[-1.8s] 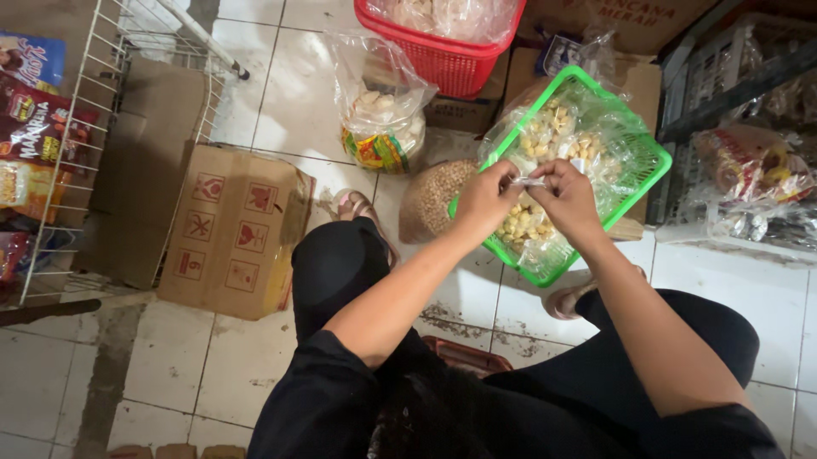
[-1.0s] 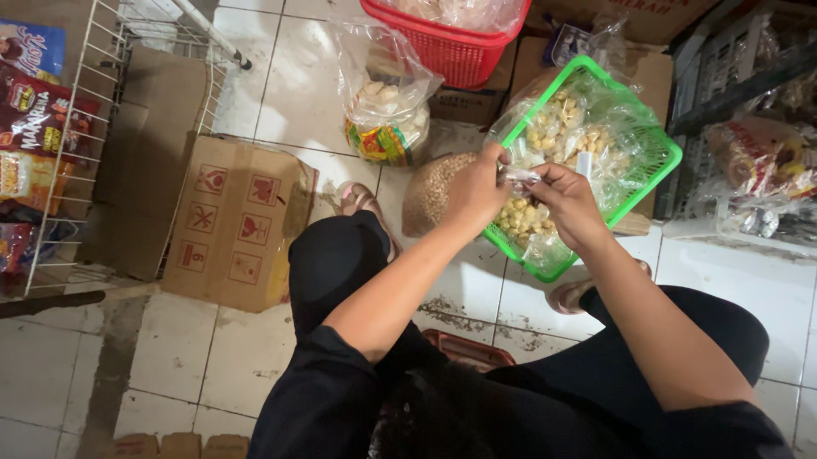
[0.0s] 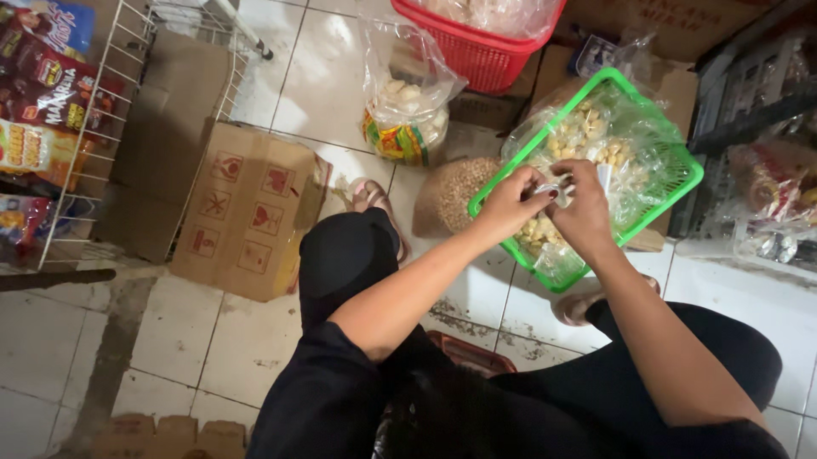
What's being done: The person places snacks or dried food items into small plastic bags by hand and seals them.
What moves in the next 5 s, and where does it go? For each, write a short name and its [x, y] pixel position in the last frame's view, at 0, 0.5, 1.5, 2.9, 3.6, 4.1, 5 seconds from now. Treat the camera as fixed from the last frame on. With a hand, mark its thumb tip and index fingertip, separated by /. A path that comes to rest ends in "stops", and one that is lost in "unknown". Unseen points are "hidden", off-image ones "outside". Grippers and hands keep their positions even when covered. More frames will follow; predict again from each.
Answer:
small clear plastic bag: [550, 189] [507, 170] [501, 179] [496, 181] hidden hidden [527, 172]
handful of pale yellow nuts: hidden hidden hidden [557, 219] [584, 222] [566, 210] [570, 199]
left hand: [553, 196]/[544, 186] [503, 177]/[499, 168] [500, 185]/[494, 183] [500, 194]/[495, 173] [477, 181]/[475, 174] [461, 175]/[463, 174] [517, 168]/[512, 160]
right hand: [552, 203]/[560, 174] [580, 181]/[587, 172] [523, 208]/[541, 190] [550, 203]/[551, 197] [593, 199]/[576, 201] [573, 187]/[555, 190] [581, 173]/[559, 172]

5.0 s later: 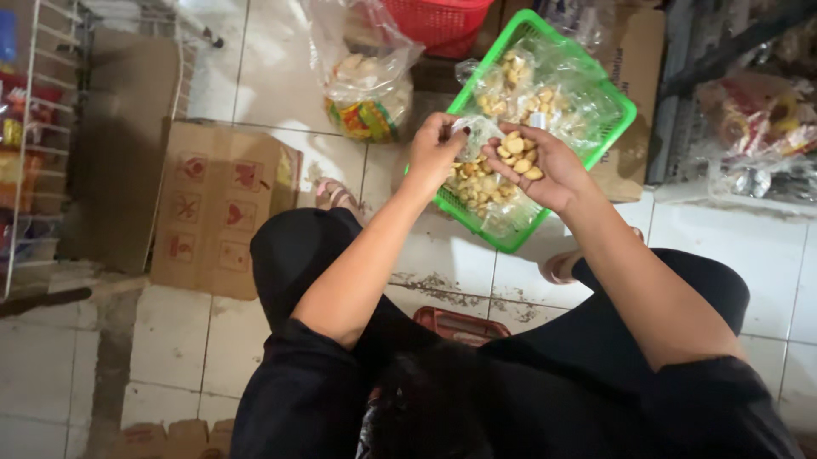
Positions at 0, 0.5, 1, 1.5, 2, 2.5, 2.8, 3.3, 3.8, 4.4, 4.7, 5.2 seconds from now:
small clear plastic bag: [475, 133] [473, 139] [472, 130] [477, 130] [481, 127] [479, 128] [479, 133] [482, 141] [482, 142] [487, 143] [485, 150] [483, 148]
handful of pale yellow nuts: [518, 154] [504, 165] [500, 164] [503, 167] [507, 171] [509, 161] [508, 158] [527, 164] [509, 175] [523, 156] [509, 137] [514, 136]
left hand: [464, 130]/[459, 123] [475, 133]/[470, 131] [477, 141]/[477, 132] [484, 148]/[489, 137] [493, 157]/[500, 143] [486, 143]/[492, 133] [474, 138]/[485, 133] [462, 132]/[469, 127] [471, 153]/[467, 136] [473, 145]/[469, 141] [479, 142]/[475, 140] [478, 141]/[476, 141]
right hand: [525, 126]/[504, 128] [511, 145]/[487, 143] [512, 149]/[492, 150] [508, 156]/[494, 147] [509, 153]/[496, 151] [517, 145]/[500, 144] [519, 142]/[501, 138] [526, 141]/[517, 139] [497, 155]/[494, 154] [519, 136]/[512, 133] [491, 140]/[496, 136] [489, 143]/[495, 128]

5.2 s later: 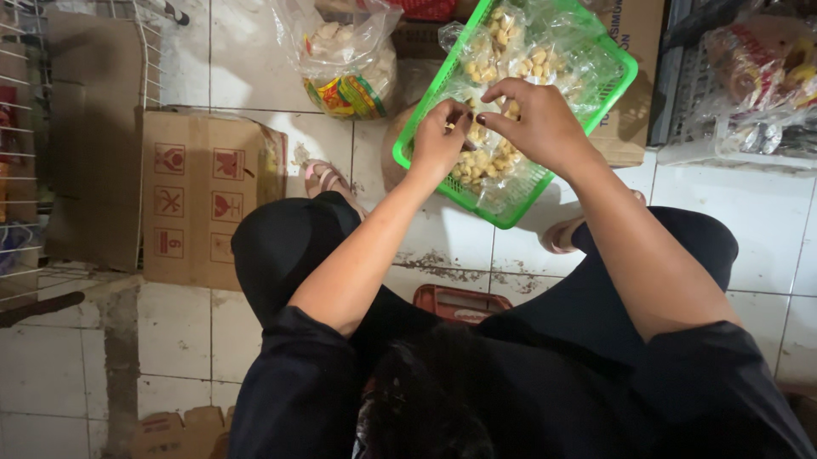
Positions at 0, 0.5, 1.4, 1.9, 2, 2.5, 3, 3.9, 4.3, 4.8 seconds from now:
small clear plastic bag: [476, 124] [480, 125] [481, 124] [480, 121] [481, 121] [483, 124] [466, 124] [435, 108] [434, 109] [443, 108]
handful of pale yellow nuts: [509, 110] [510, 103] [513, 101] [528, 107] [525, 102] [483, 127] [468, 128] hidden hidden hidden
left hand: [470, 116]/[468, 116] [472, 118]/[472, 117] [472, 118]/[473, 117] [471, 119]/[473, 114] [472, 119]/[474, 115] [468, 116]/[472, 115] [456, 115]/[454, 106] [413, 98]/[413, 95] [417, 100]/[418, 99] [428, 99]/[428, 95]
right hand: [482, 119]/[488, 102] [486, 100]/[492, 100] [489, 97]/[490, 105] [540, 66]/[531, 79] [542, 64]/[535, 80] [522, 79]/[510, 114] [479, 111]/[476, 107] [467, 146]/[457, 135] [459, 149]/[456, 129] [465, 122]/[466, 116]

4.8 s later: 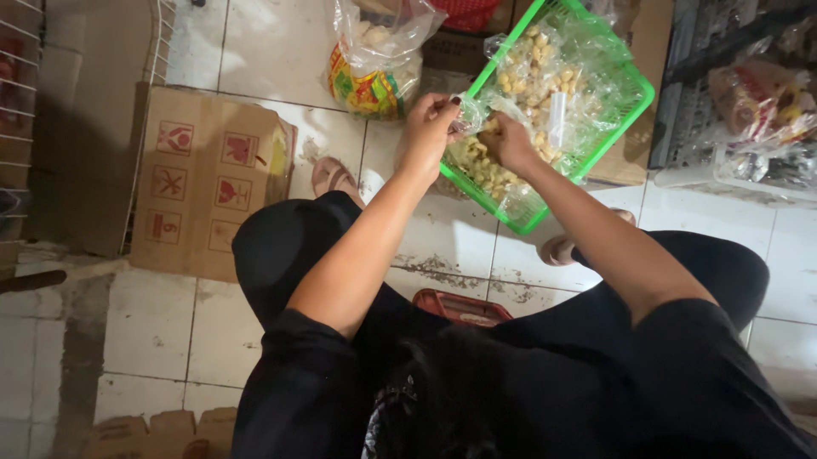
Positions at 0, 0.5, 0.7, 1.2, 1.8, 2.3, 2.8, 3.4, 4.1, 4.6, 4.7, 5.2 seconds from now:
small clear plastic bag: [468, 115] [499, 123] [501, 128] [508, 133] [508, 133] [508, 133] [509, 135] [513, 135] [511, 133] [530, 121] [571, 102] [539, 110]
handful of pale yellow nuts: hidden hidden hidden [506, 133] [506, 133] [506, 133] [507, 134] [506, 137] [508, 140] [529, 126] [568, 109] [538, 111]
handful of pale yellow nuts: [492, 130] [545, 129] [534, 137] [546, 107] [546, 110] [548, 113] [551, 107] [507, 139] [510, 142] [530, 128] [569, 111] [540, 112]
left hand: [455, 105]/[454, 101] [483, 113]/[480, 108] [488, 117]/[488, 114] [489, 121]/[489, 116] [490, 121]/[490, 116] [489, 121]/[490, 116] [490, 124]/[493, 119] [490, 125]/[493, 120] [492, 129]/[495, 123] [491, 125]/[492, 115] [489, 123]/[490, 115] [490, 144]/[489, 136]
right hand: [483, 132]/[484, 126] [541, 104]/[527, 109] [527, 112]/[517, 114] [516, 115]/[519, 113] [513, 115]/[524, 122] [513, 113]/[519, 117] [518, 100]/[525, 110] [533, 89]/[526, 104] [537, 78]/[533, 91] [546, 112]/[546, 117] [587, 86]/[589, 91] [615, 63]/[614, 78]

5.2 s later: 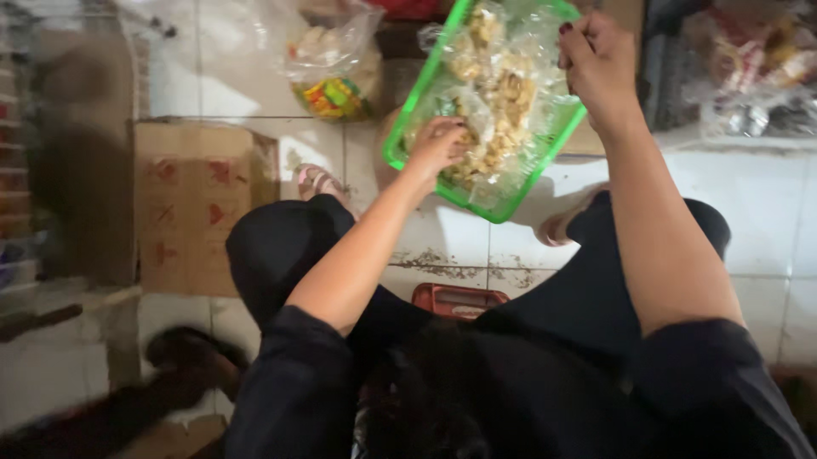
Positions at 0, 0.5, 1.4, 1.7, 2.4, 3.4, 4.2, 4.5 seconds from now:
folded white pack of plastic bags: [511, 111] [511, 111] [516, 91] [509, 81] [462, 119] [526, 87] [532, 81] [532, 81]
small clear plastic bag: hidden hidden hidden hidden hidden [515, 93] [475, 101] [469, 110]
left hand: [459, 130]/[458, 122] [462, 128]/[458, 118] [449, 126]/[444, 113] [455, 125]/[455, 118] [460, 121]/[459, 116] [504, 96]/[494, 56] [456, 72]/[463, 60] [451, 67]/[456, 67]
right hand: [565, 30]/[566, 45] [522, 87]/[519, 79] [515, 123]/[505, 107] [507, 110]/[499, 105] [475, 120]/[474, 122] [564, 46]/[555, 73] [490, 104]/[500, 137] [486, 108]/[503, 140]

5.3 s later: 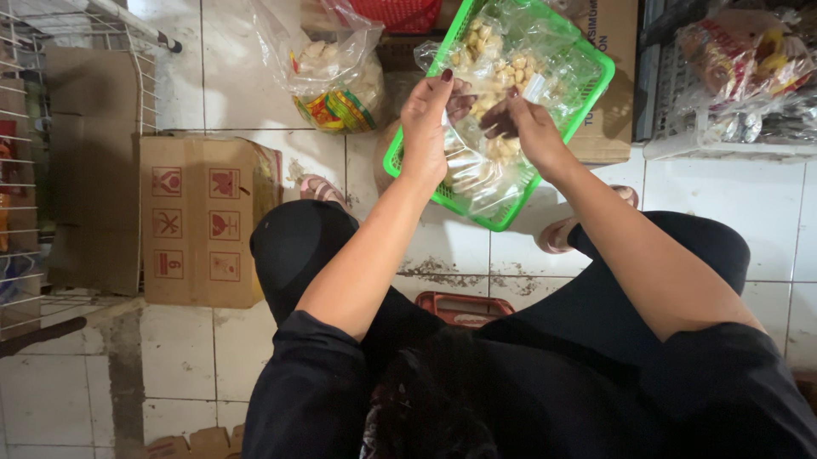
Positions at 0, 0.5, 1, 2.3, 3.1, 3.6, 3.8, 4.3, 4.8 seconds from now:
small clear plastic bag: [475, 147] [493, 111] [472, 128] [484, 122] [476, 120] [485, 107] [491, 111] [487, 123] [490, 123]
left hand: [446, 78]/[453, 88] [462, 89]/[468, 100] [460, 96]/[468, 105] [477, 106]/[489, 111] [452, 90]/[464, 112] [455, 84]/[463, 94] [475, 97]/[480, 99] [479, 119]/[481, 120] [486, 116]/[472, 125]
right hand: [515, 93]/[490, 119] [551, 77]/[511, 90] [482, 113]/[488, 123] [477, 86]/[495, 105] [500, 113]/[485, 107] [509, 94]/[506, 96] [502, 104]/[503, 108] [495, 113]/[501, 117] [495, 109]/[496, 116]

